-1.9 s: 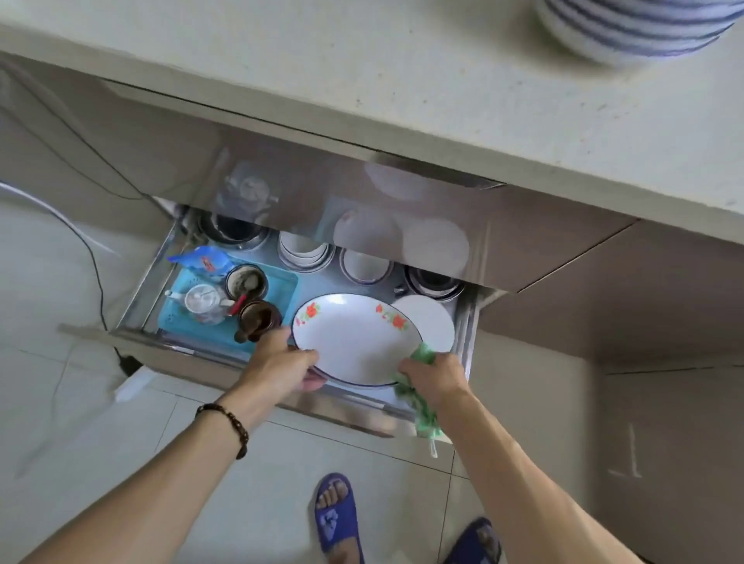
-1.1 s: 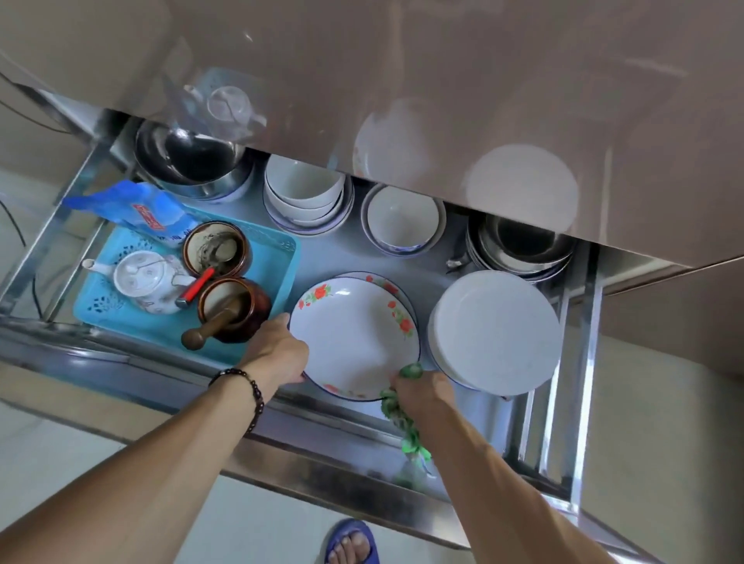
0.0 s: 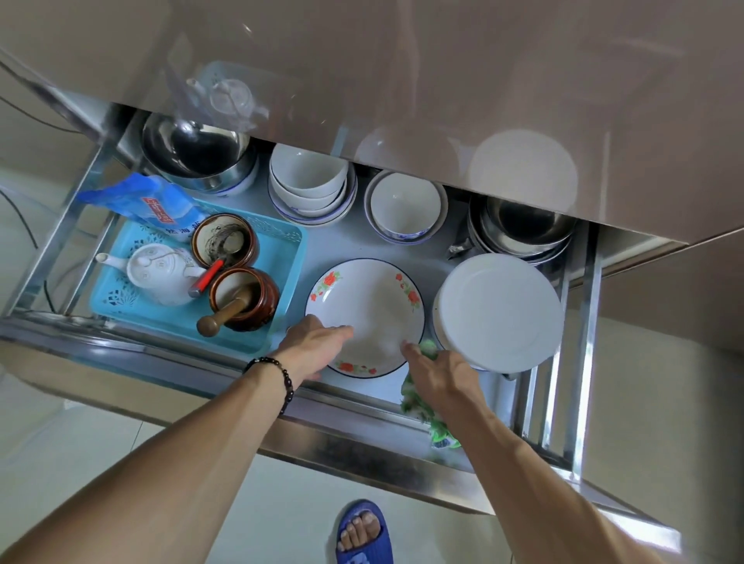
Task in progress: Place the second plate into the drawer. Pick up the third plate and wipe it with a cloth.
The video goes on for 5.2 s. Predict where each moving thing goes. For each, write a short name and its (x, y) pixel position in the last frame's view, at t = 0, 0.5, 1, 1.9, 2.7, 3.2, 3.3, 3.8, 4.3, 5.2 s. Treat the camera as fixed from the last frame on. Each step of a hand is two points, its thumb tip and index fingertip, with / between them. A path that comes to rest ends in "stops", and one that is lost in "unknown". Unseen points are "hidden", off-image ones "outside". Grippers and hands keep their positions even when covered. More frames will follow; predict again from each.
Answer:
green and white cloth: (422, 399) (567, 412) hidden hidden hidden hidden hidden hidden hidden hidden
left hand: (351, 323)/(324, 325) (464, 221)/(418, 232) unknown
right hand: (406, 338)/(423, 365) (579, 223)/(545, 315) unknown

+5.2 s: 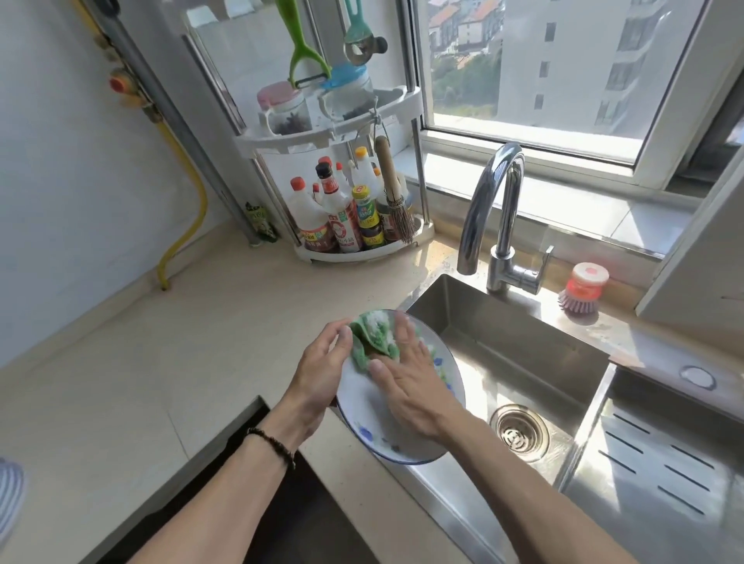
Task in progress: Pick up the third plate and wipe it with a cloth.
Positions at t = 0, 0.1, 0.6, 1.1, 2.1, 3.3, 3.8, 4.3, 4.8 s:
white plate with blue flowers: (398, 387) (402, 387) (396, 391) (392, 389) (388, 357) (361, 326) (366, 330) (359, 351) (348, 333)
green and white cloth: (374, 338) (382, 332) (386, 331) (366, 346) (359, 333) (365, 353) (371, 359) (387, 367) (370, 357)
left hand: (347, 326)/(363, 322) (344, 326)/(362, 321) (346, 320)/(365, 320) (337, 321)/(358, 320) (336, 298)/(356, 296) (305, 294)/(306, 277) (308, 297)/(309, 281) (310, 308)/(321, 305) (293, 312)/(286, 290)
right hand: (370, 360)/(361, 334) (366, 358)/(363, 327) (368, 364)/(359, 358) (344, 377)/(346, 337) (325, 380)/(330, 326) (356, 419)/(348, 347) (363, 421)/(349, 360) (409, 404)/(381, 370) (368, 414)/(356, 352)

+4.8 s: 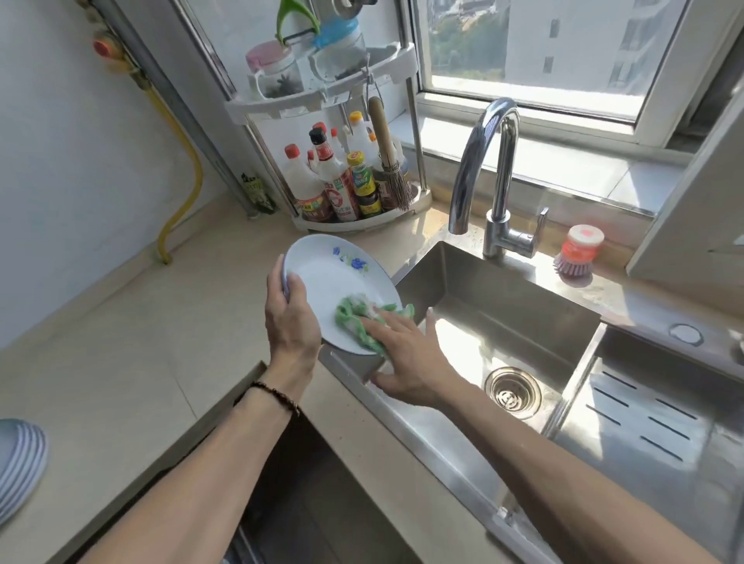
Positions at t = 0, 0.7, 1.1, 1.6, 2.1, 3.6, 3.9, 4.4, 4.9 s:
white plate with blue flowers: (343, 294) (347, 291) (357, 280) (347, 287) (364, 300) (355, 293) (378, 317) (363, 298) (387, 301)
green and white cloth: (365, 317) (346, 317) (366, 301) (375, 300) (371, 287) (383, 304) (386, 274) (382, 320) (414, 263)
left hand: (288, 274)/(281, 254) (291, 260)/(294, 250) (335, 281)/(302, 258) (291, 267)/(287, 243) (307, 266)/(313, 244) (297, 264)/(300, 243) (314, 276)/(326, 259) (309, 275)/(323, 279) (368, 334)/(364, 310)
right hand: (363, 371)/(351, 313) (348, 374)/(330, 319) (362, 336)/(356, 321) (367, 324)/(354, 303) (367, 305)/(349, 285) (387, 312)/(370, 303) (382, 300)/(372, 274) (393, 345)/(395, 331) (417, 290)/(418, 268)

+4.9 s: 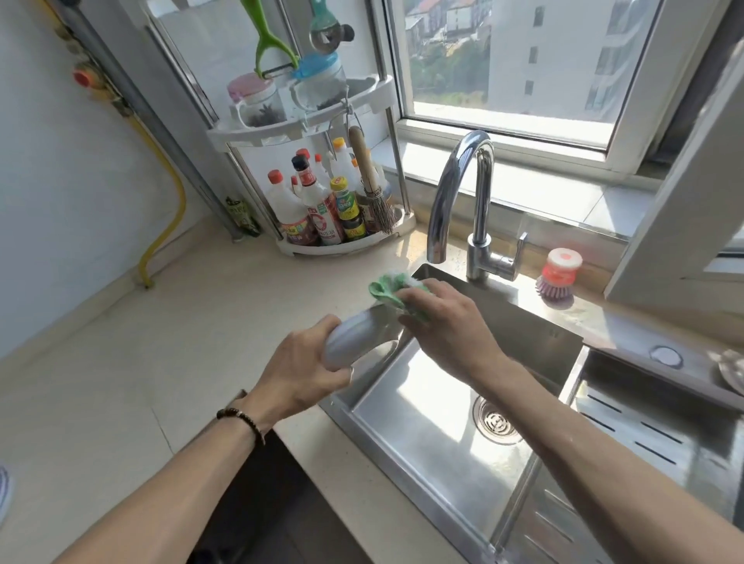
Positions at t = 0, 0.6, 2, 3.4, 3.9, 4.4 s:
white plate with blue flowers: (367, 331) (343, 380) (352, 353) (344, 358) (352, 343) (343, 366)
green and white cloth: (394, 292) (345, 302) (397, 326) (377, 313) (394, 317) (373, 302)
left hand: (348, 365)/(343, 341) (360, 362)/(361, 333) (365, 356)/(355, 314) (362, 353)/(350, 313) (366, 351)/(357, 302) (363, 366)/(364, 322)
right hand: (397, 319)/(398, 297) (356, 325)/(338, 300) (406, 278)/(375, 283) (381, 274)/(361, 275) (399, 277)/(371, 278) (364, 289)/(352, 310)

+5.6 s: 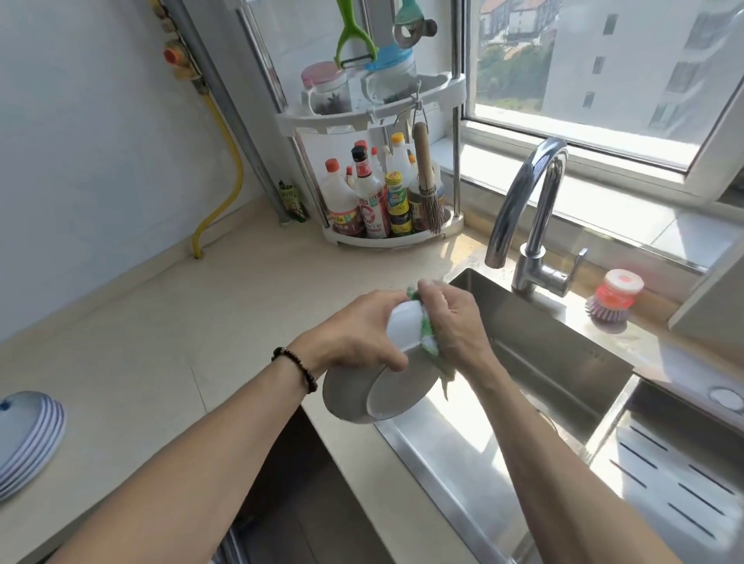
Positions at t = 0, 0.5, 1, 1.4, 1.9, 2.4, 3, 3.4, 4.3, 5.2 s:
white plate with blue flowers: (385, 364) (383, 348) (383, 346) (382, 369) (386, 347) (394, 346) (403, 369) (385, 363) (377, 348) (322, 334)
green and white cloth: (431, 335) (426, 306) (423, 277) (446, 344) (421, 274) (427, 275) (432, 311) (400, 274) (392, 299) (364, 330)
left hand: (405, 365)/(421, 324) (404, 345)/(401, 301) (408, 346)/(400, 301) (403, 366)/(411, 324) (412, 345)/(413, 301) (425, 345)/(417, 302) (414, 365)/(424, 327) (418, 350)/(410, 308) (382, 327)/(370, 300) (323, 320)/(298, 311)
right hand: (413, 279)/(412, 314) (428, 277)/(405, 267) (417, 282)/(401, 268) (425, 277)/(424, 325) (421, 288)/(408, 264) (427, 281)/(408, 267) (421, 271)/(418, 307) (403, 293)/(384, 275) (390, 323)/(384, 286) (369, 328)/(358, 306)

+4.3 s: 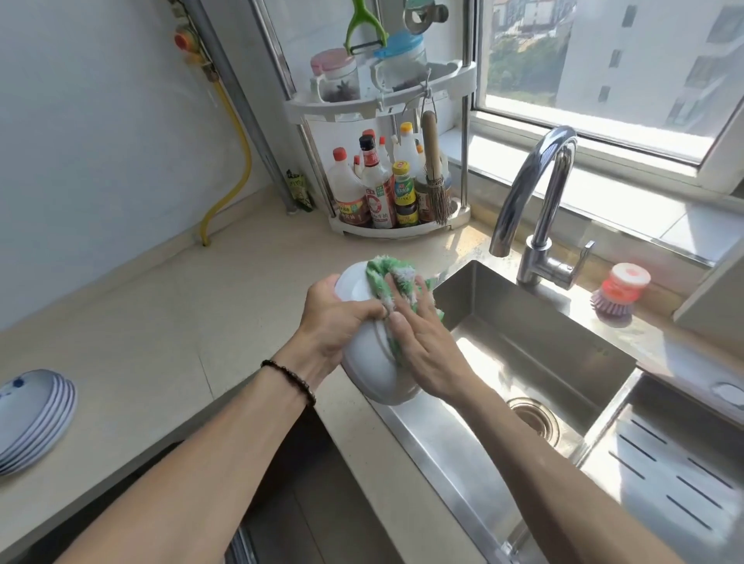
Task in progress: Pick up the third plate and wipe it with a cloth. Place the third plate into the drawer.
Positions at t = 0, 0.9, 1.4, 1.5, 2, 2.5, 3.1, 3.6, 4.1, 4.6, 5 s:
white plate with blue flowers: (379, 334) (325, 318) (224, 389) (172, 427) outside outside outside outside outside outside outside
green and white cloth: (395, 286) (367, 316) (292, 327) (214, 336) outside outside outside outside outside outside outside
left hand: (385, 313)/(374, 286) (327, 305)/(302, 295) (216, 395)/(203, 351) (168, 431)/(159, 385) outside outside outside outside outside outside outside
right hand: (393, 309)/(388, 273) (372, 314)/(362, 292) (299, 304)/(288, 323) (206, 330)/(207, 306) outside outside outside outside outside outside outside

